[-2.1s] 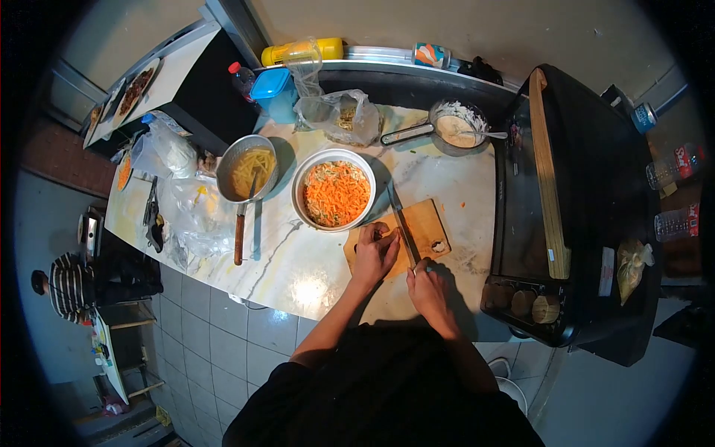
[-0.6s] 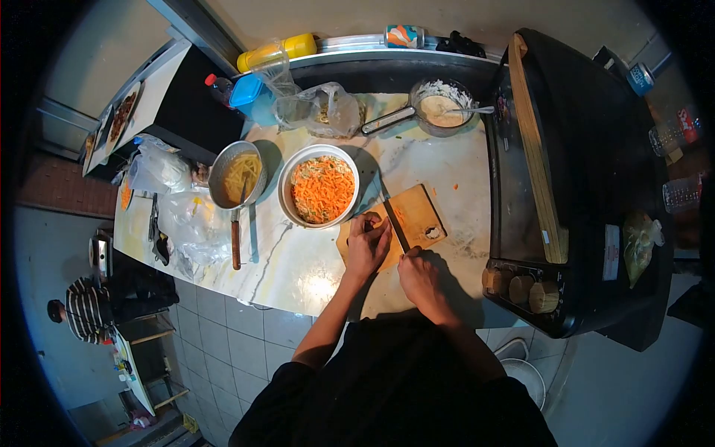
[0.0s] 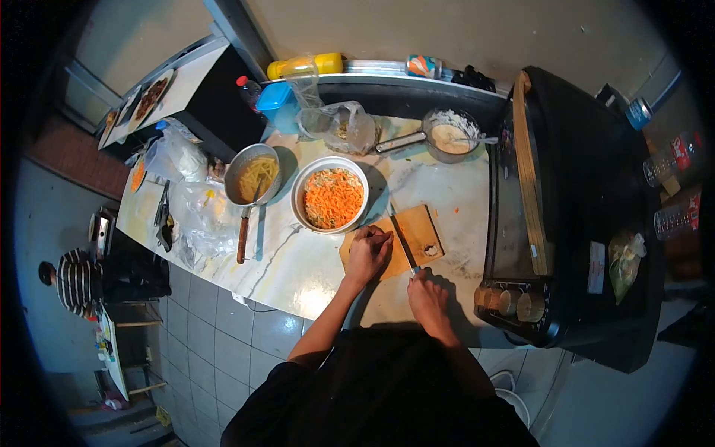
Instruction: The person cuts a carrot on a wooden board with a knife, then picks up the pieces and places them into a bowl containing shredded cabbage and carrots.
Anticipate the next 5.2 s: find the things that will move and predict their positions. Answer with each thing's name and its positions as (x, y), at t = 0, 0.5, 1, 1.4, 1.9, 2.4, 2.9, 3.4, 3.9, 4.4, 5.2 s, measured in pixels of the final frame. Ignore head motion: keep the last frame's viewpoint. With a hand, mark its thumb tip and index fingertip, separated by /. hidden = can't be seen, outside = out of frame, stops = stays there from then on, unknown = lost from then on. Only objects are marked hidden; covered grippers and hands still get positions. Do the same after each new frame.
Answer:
right hand: (415, 282)/(422, 276) (406, 272)/(414, 270) (404, 279)/(410, 274) (408, 267)/(412, 268) (403, 263)/(407, 266) (400, 268)/(406, 269) (401, 272)/(406, 274) (419, 292)/(423, 284) (406, 281)/(411, 287) (405, 280)/(410, 284) (401, 275)/(405, 279)

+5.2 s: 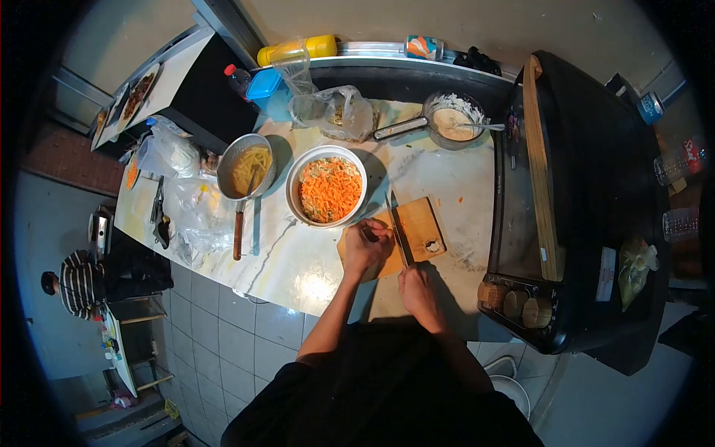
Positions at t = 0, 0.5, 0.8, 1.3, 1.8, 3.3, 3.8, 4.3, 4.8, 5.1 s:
kitchen knife: (403, 244) (403, 247) (411, 252) (405, 251) (406, 247) (405, 250) (413, 243) stops
right hand: (402, 269)/(406, 273) (404, 277)/(410, 279) (413, 278)/(417, 281) (405, 274)/(408, 281) (404, 272)/(408, 277) (405, 274)/(411, 277) (413, 267)/(417, 271) (419, 265)/(421, 272) (423, 264)/(428, 270) (417, 265)/(422, 274)

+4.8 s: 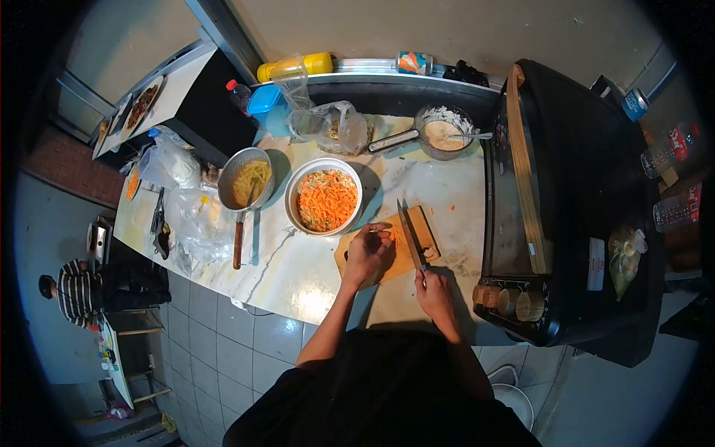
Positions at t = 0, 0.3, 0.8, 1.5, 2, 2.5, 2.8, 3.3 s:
kitchen knife: (414, 249) (411, 254) (403, 258) (384, 243) (358, 212) (398, 222) (426, 247) (412, 257)
carrot pieces: (392, 240) (393, 239) (392, 237) (364, 211) (325, 203) hidden hidden hidden
left hand: (387, 242)/(384, 226) (387, 242)/(383, 226) (392, 240)/(384, 227) (364, 224)/(356, 213) (316, 199)/(311, 190) (350, 218)/(349, 207) (389, 241)/(389, 226) (393, 233)/(391, 218)
right hand: (418, 270)/(423, 276) (413, 272)/(417, 281) (405, 277)/(407, 285) (389, 261)/(396, 274) (370, 229)/(379, 233) (400, 236)/(403, 246) (429, 264)/(430, 277) (418, 274)/(419, 285)

